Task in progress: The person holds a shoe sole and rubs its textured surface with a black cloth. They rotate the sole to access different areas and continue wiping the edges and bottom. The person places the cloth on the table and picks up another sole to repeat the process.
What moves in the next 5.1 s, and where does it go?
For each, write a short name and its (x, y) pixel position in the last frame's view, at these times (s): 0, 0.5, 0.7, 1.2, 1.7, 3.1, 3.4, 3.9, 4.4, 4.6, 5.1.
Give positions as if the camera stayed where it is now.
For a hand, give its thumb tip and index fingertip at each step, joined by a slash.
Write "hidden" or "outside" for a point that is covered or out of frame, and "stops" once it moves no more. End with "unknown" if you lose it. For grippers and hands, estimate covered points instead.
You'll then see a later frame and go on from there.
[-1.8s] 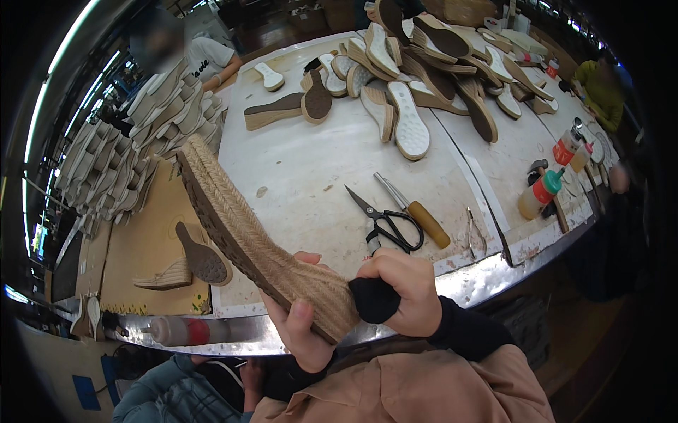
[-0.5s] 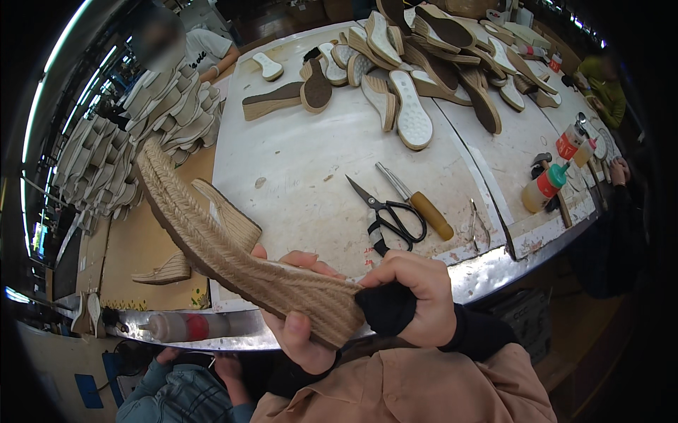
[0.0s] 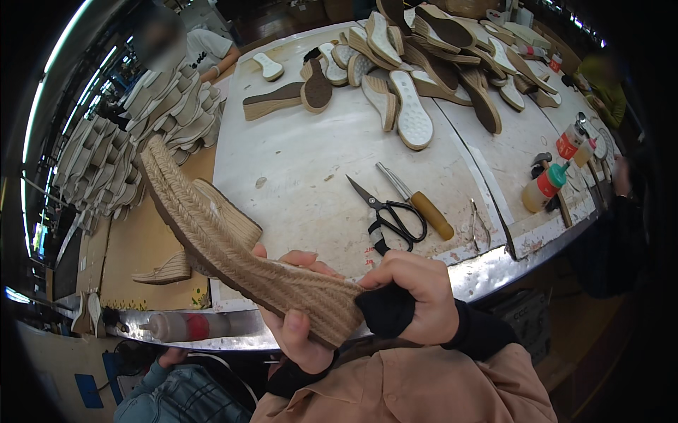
jute-wrapped wedge sole: (235, 264) (242, 260) (239, 262) (243, 259) (257, 253) (252, 254) (253, 251) (262, 244) stops
black cloth: (386, 310) (384, 309) (380, 306) (379, 305) (375, 291) (385, 312) (387, 307) (386, 304) (389, 306) (385, 303) (383, 311)
left hand: (288, 314)/(257, 246) (290, 311)/(256, 246) (290, 312)/(256, 245) (291, 307)/(259, 244) (297, 303)/(270, 243) (299, 311)/(268, 247) (302, 311)/(267, 247) (308, 308)/(269, 245) (301, 303)/(274, 242) (308, 303)/(275, 244) (294, 301)/(274, 243)
right hand: (367, 294)/(369, 287) (365, 293)/(369, 287) (365, 292)/(368, 287) (364, 290)/(367, 286) (361, 276)/(366, 276) (367, 295)/(369, 293) (368, 296)/(370, 292) (367, 295)/(372, 292) (369, 294)/(373, 290) (368, 288)/(372, 285) (367, 296)/(362, 282)

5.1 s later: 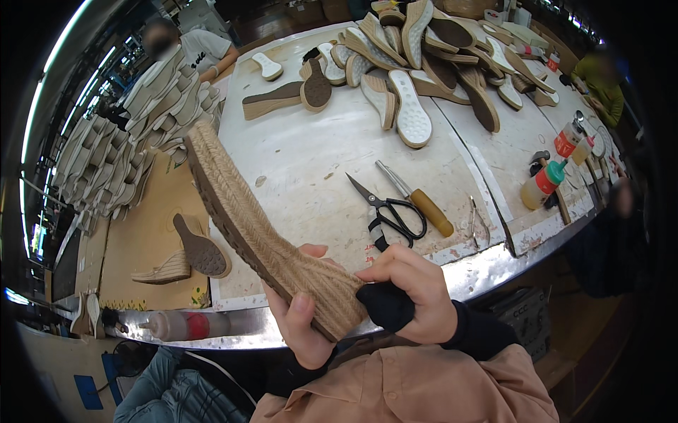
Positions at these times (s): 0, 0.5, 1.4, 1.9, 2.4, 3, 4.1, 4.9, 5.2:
jute-wrapped wedge sole: (263, 243) (282, 245) (263, 242) (280, 231) (313, 230) (326, 226) (338, 226) (292, 237) (267, 246)
black cloth: (386, 306) (405, 267) (391, 307) (390, 302) (386, 302) (384, 300) (385, 301) (402, 297) (398, 312)
left hand: (298, 296)/(276, 239) (292, 287)/(297, 232) (303, 305)/(271, 241) (311, 294)/(284, 242) (318, 275)/(313, 238) (323, 266)/(324, 237) (329, 260)/(332, 234) (299, 277)/(304, 230) (284, 290)/(286, 230)
right hand: (369, 291)/(364, 277) (388, 249)/(396, 244) (373, 297)/(370, 291) (374, 294)/(372, 290) (376, 296)/(378, 292) (375, 297)/(378, 291) (377, 297)/(380, 293) (379, 294)/(375, 289) (376, 305)/(370, 284)

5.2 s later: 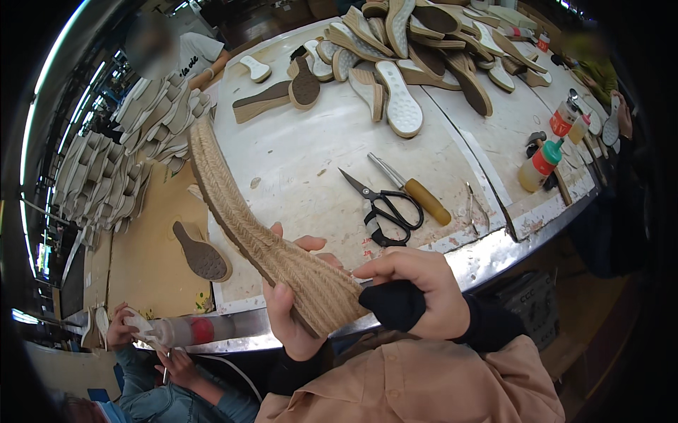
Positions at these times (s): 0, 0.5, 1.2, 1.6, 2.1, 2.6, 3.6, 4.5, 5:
jute-wrapped wedge sole: (258, 243) (252, 247) (245, 247) (246, 247) (251, 247) (261, 245) (249, 254) (331, 228) (330, 230)
black cloth: (393, 304) (380, 296) (391, 311) (381, 302) (391, 295) (378, 286) (407, 291) (383, 305) (381, 306)
left hand: (276, 286)/(278, 227) (293, 301)/(264, 238) (272, 296)/(270, 229) (289, 305)/(262, 240) (286, 295)/(264, 237) (293, 295)/(273, 238) (282, 296)/(267, 239) (325, 275)/(323, 237) (324, 270)/(324, 237)
right hand: (371, 297)/(363, 276) (367, 281)/(370, 276) (369, 304)/(360, 280) (364, 290)/(367, 282) (365, 288)/(364, 279) (360, 272)/(364, 270) (376, 280)/(370, 277) (375, 303)/(379, 302) (373, 301)/(379, 299)

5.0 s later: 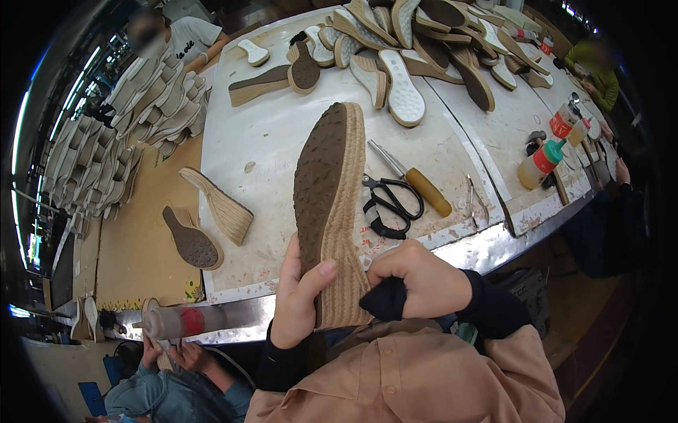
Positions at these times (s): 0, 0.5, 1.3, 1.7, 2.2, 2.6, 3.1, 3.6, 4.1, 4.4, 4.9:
jute-wrapped wedge sole: (333, 219) (327, 219) (276, 232) (251, 237) (243, 242) (260, 240) (244, 247) (243, 244) (242, 244) (254, 242) (277, 230)
black cloth: (383, 299) (385, 296) (364, 292) (352, 299) (348, 301) (360, 266) (364, 303) (365, 300) (365, 299) (369, 286) (365, 300)
left hand: (326, 261)/(324, 226) (324, 263)/(318, 224) (283, 272)/(284, 237) (271, 282)/(265, 245) (262, 286)/(258, 244) (277, 289)/(266, 239) (265, 294)/(258, 237) (275, 295)/(258, 240) (278, 294)/(255, 241) (281, 290)/(261, 240) (287, 286)/(279, 242)
right hand: (376, 294)/(382, 292) (372, 295)/(379, 293) (348, 290)/(347, 287) (335, 287)/(335, 283) (329, 287)/(326, 280) (340, 253)/(341, 262) (343, 294)/(344, 286) (344, 285)/(350, 284) (345, 287)/(350, 282) (346, 282)/(353, 277) (348, 293)/(353, 292)

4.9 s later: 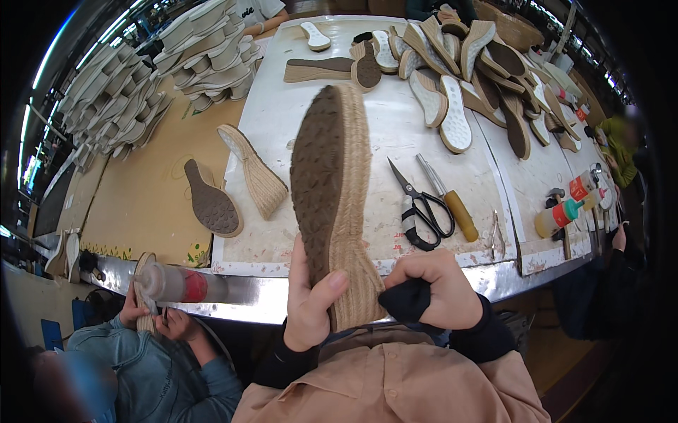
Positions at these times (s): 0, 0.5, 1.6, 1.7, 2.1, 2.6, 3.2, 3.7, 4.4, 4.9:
jute-wrapped wedge sole: (337, 211) (361, 219) (322, 218) (327, 220) (312, 226) (328, 230) (322, 216) (334, 211) (325, 213) (345, 196)
black cloth: (406, 300) (400, 303) (399, 291) (402, 279) (416, 297) (401, 276) (397, 288) (404, 282) (487, 245) (534, 272)
left hand: (340, 271)/(328, 224) (358, 276)/(342, 222) (339, 276)/(326, 234) (343, 275)/(331, 233) (320, 270)/(317, 221) (325, 273)/(333, 224) (340, 281)/(320, 223) (352, 281)/(334, 225) (329, 255)/(337, 206) (343, 230)/(353, 191)
right hand: (391, 291)/(394, 291) (392, 299)/(391, 300) (388, 276)/(394, 275) (390, 267)/(394, 271) (395, 282)/(390, 273) (386, 265)/(389, 272) (380, 276)/(388, 269) (387, 274)/(389, 268) (503, 216)/(491, 213) (545, 239)/(536, 247)

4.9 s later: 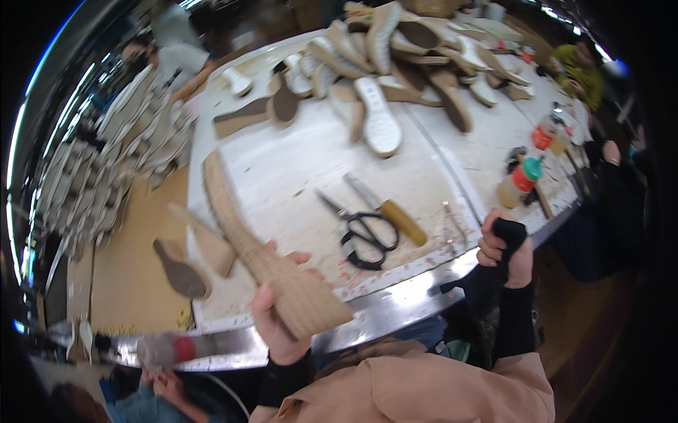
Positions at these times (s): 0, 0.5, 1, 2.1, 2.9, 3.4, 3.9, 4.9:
jute-wrapped wedge sole: (257, 256) (246, 258) (233, 270) (236, 256) (234, 268) (232, 278) (235, 270) (254, 258)
black cloth: (496, 257) (569, 190) (551, 148) (562, 171) (571, 172) (559, 157) (568, 156) (433, 291)
red-labeled dispenser bottle with metal top: (547, 131) (547, 131) (544, 129) (568, 161) (569, 167) (562, 163) (542, 170) (542, 170)
left hand: (257, 289)/(269, 245) (252, 283)/(262, 246) (240, 285)/(252, 266) (245, 272)/(258, 260) (240, 286)/(253, 269) (233, 296)/(244, 275) (245, 295)/(249, 267) (272, 306)/(266, 247)
right hand: (500, 218)/(491, 229) (576, 160)/(574, 159) (555, 119)/(556, 119) (561, 167)/(564, 159) (571, 160)/(570, 156) (558, 147)/(557, 153) (571, 150)/(568, 149) (416, 282)/(410, 268)

